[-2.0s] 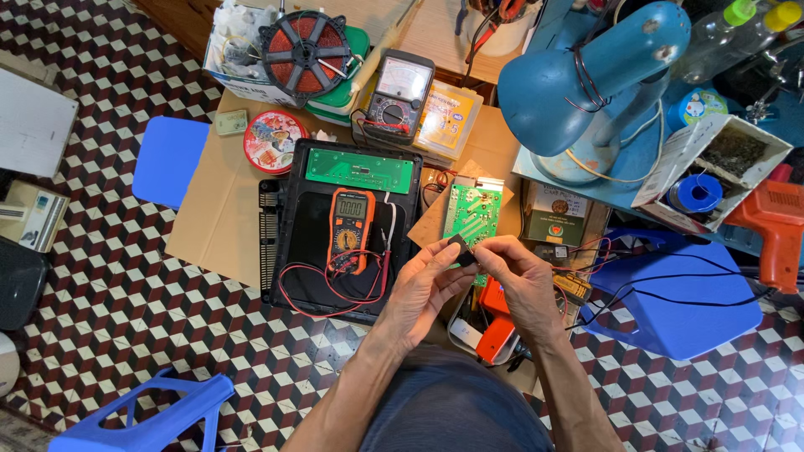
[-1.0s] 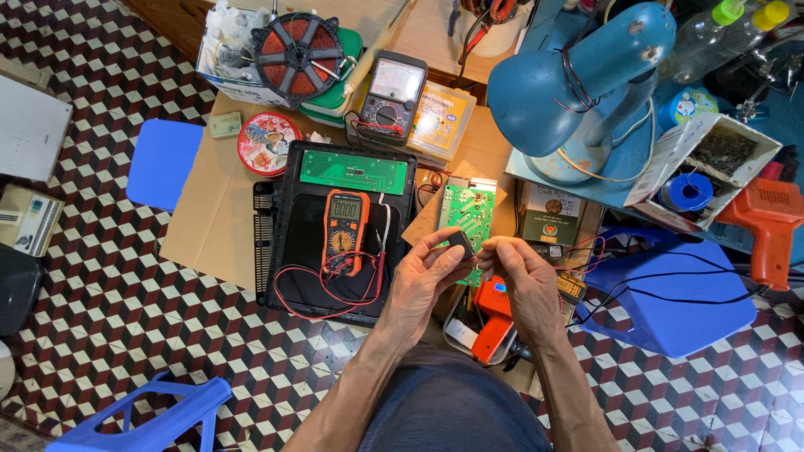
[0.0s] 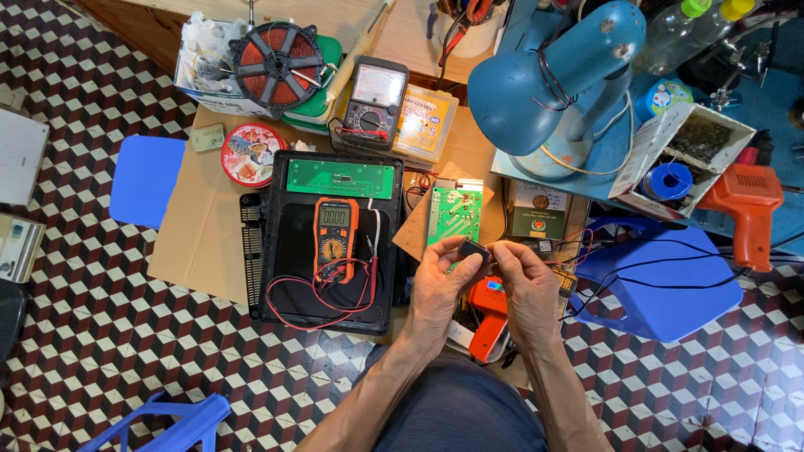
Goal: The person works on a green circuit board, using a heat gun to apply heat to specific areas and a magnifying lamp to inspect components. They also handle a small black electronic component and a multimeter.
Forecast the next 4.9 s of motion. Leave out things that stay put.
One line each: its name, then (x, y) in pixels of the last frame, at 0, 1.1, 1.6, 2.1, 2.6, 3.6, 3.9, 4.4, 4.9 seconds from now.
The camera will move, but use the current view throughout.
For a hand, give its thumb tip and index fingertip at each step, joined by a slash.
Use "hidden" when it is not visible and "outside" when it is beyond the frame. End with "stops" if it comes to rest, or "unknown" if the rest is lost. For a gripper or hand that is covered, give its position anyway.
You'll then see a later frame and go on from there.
small black electronic component: (474, 252) (478, 257) (474, 254) (476, 255) (472, 258) (471, 253) (470, 253) (415, 240) (373, 248)
green circuit board with heatsink: (455, 221) (455, 221) (455, 221) (455, 221) (455, 221) (455, 221) (455, 221) (455, 221) (437, 224)
left hand: (472, 262)/(463, 241) (473, 263)/(474, 252) (469, 262)/(471, 246) (467, 262)/(472, 250) (463, 257)/(472, 256) (467, 263)/(467, 242) (466, 262)/(466, 242) (415, 246)/(413, 229) (369, 254)/(369, 242)
right hand: (504, 253)/(493, 246) (505, 259)/(492, 261) (508, 264)/(498, 255) (499, 267)/(495, 263) (496, 268)/(492, 263) (497, 264)/(491, 259) (494, 266)/(491, 259) (469, 248)/(492, 232) (421, 251)/(472, 202)

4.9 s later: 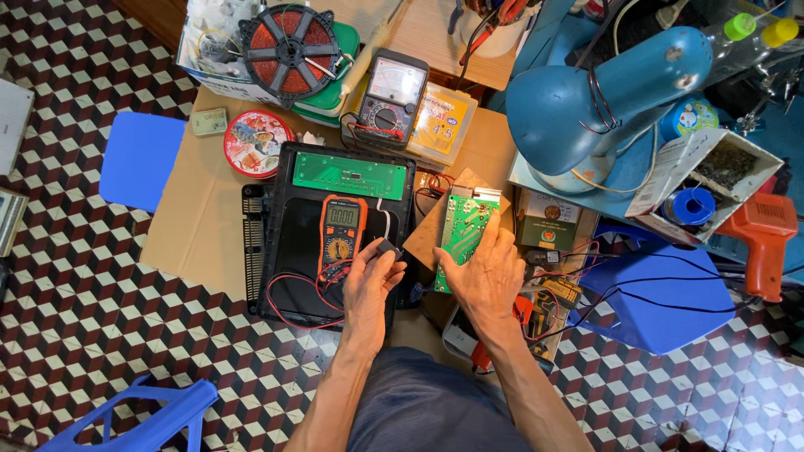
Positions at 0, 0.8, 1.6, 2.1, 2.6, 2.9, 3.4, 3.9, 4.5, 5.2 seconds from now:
small black electronic component: (389, 250) (373, 247) (442, 261) (413, 227) (479, 272) (479, 274) (478, 275) (474, 273) stops
green circuit board with heatsink: (467, 236) (451, 229) (487, 242) (524, 245) (518, 235) (513, 229) (513, 224) (512, 219) stops
left hand: (387, 257)/(385, 242) (369, 257)/(375, 239) (436, 267)/(444, 244) (412, 231)/(413, 217) (476, 276)/(480, 256) (477, 280)/(477, 261) (477, 283)/(476, 263) (471, 278)/(472, 262) stops
right hand: (438, 255)/(497, 210) (432, 251)/(494, 236) (506, 279)/(490, 240) (535, 283)/(516, 245) (527, 271)/(503, 240) (517, 269)/(493, 240) (512, 260)/(495, 234) (511, 256)/(499, 227) (511, 253)/(497, 226) (505, 250)/(498, 226)

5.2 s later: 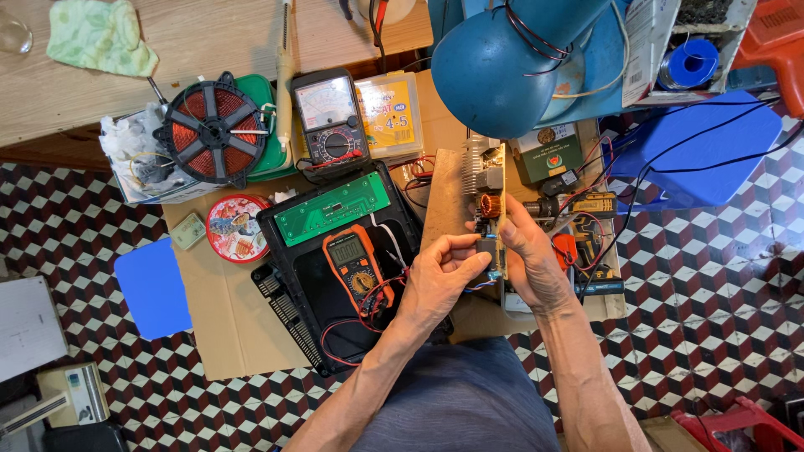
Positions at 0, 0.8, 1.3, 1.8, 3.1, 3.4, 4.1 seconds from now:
small black electronic component: (486, 249) (471, 242) hidden hidden hidden hidden hidden
green circuit board with heatsink: (489, 207) (477, 203) (463, 195) (448, 204) (465, 216) (461, 206) (463, 213)
orange soldering gun: (779, 40) (779, 40) (779, 40) (779, 40) hidden (761, 232) (551, 308)
left hand: (482, 258)/(479, 240) (469, 256)/(464, 236) (456, 260)/(446, 234) (442, 257)/(448, 252) (457, 268)/(461, 253) (449, 255)/(454, 244) (454, 260)/(460, 253)
right hand: (505, 224)/(488, 191) (482, 222)/(502, 184) (440, 219)/(484, 179) (425, 236)/(477, 187) unknown

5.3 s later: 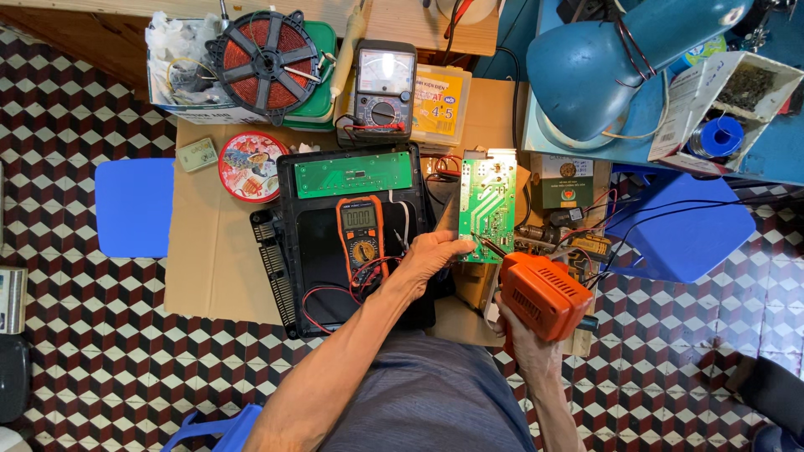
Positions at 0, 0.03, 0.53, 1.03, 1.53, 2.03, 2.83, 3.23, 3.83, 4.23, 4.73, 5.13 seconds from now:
orange soldering gun: (543, 295) (543, 295) (543, 294) (544, 295) (542, 295) (544, 296) (543, 296) (549, 300) (545, 318) stops
right hand: (499, 308)/(513, 292) (499, 307)/(511, 292) (501, 307)/(516, 290) (502, 306)/(514, 291) (502, 308)/(518, 290) (501, 306)/(513, 293) (502, 308)/(513, 292) (506, 310)/(516, 297) (507, 329)/(513, 320) stops

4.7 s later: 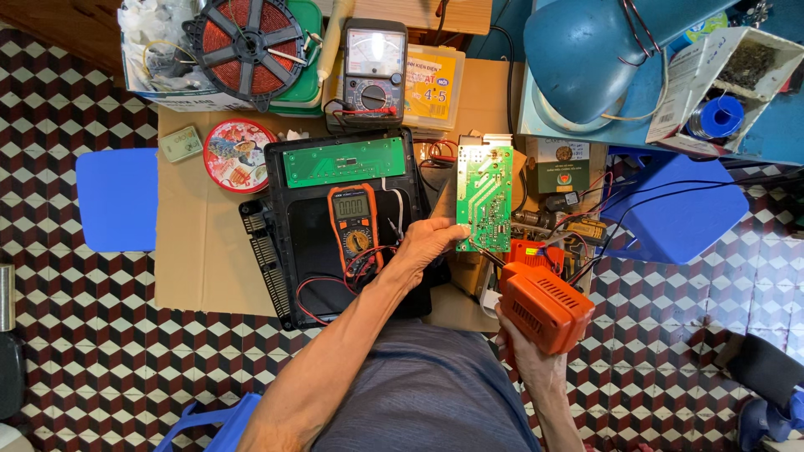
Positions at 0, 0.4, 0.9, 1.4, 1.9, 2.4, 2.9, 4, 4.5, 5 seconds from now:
orange soldering gun: (544, 306) (543, 307) (547, 310) (545, 307) (544, 306) (545, 304) (546, 302) (545, 300) (553, 298) (546, 282)
right hand: (502, 316)/(509, 308) (502, 315)/(509, 308) (502, 317)/(511, 307) (502, 316)/(510, 309) (503, 317)/(510, 312) (504, 310)/(506, 305) (506, 313)/(504, 307) (502, 306)/(501, 302) (511, 307)/(506, 299) (503, 291)/(504, 287)

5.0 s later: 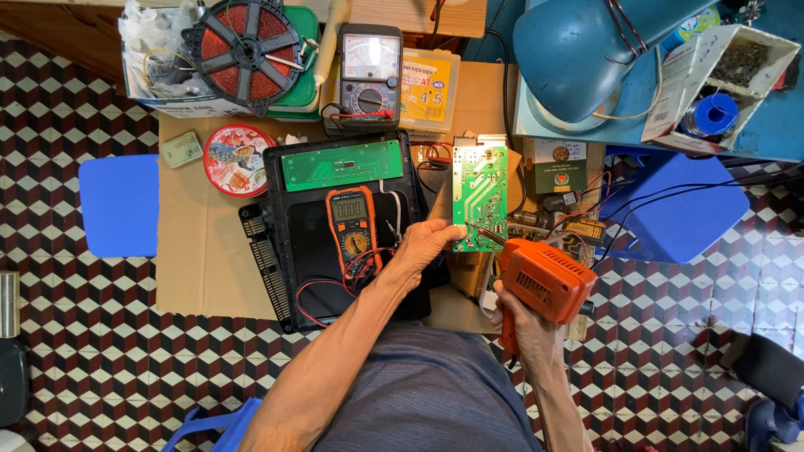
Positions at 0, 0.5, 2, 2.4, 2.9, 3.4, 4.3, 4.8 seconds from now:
orange soldering gun: (544, 281) (543, 281) (536, 284) (545, 287) (548, 310) (536, 307) stops
right hand: (501, 292)/(502, 287) (501, 291)/(503, 287) (493, 296)/(508, 278) (500, 296)/(515, 279) (504, 315)/(506, 301) (497, 315)/(500, 310) stops

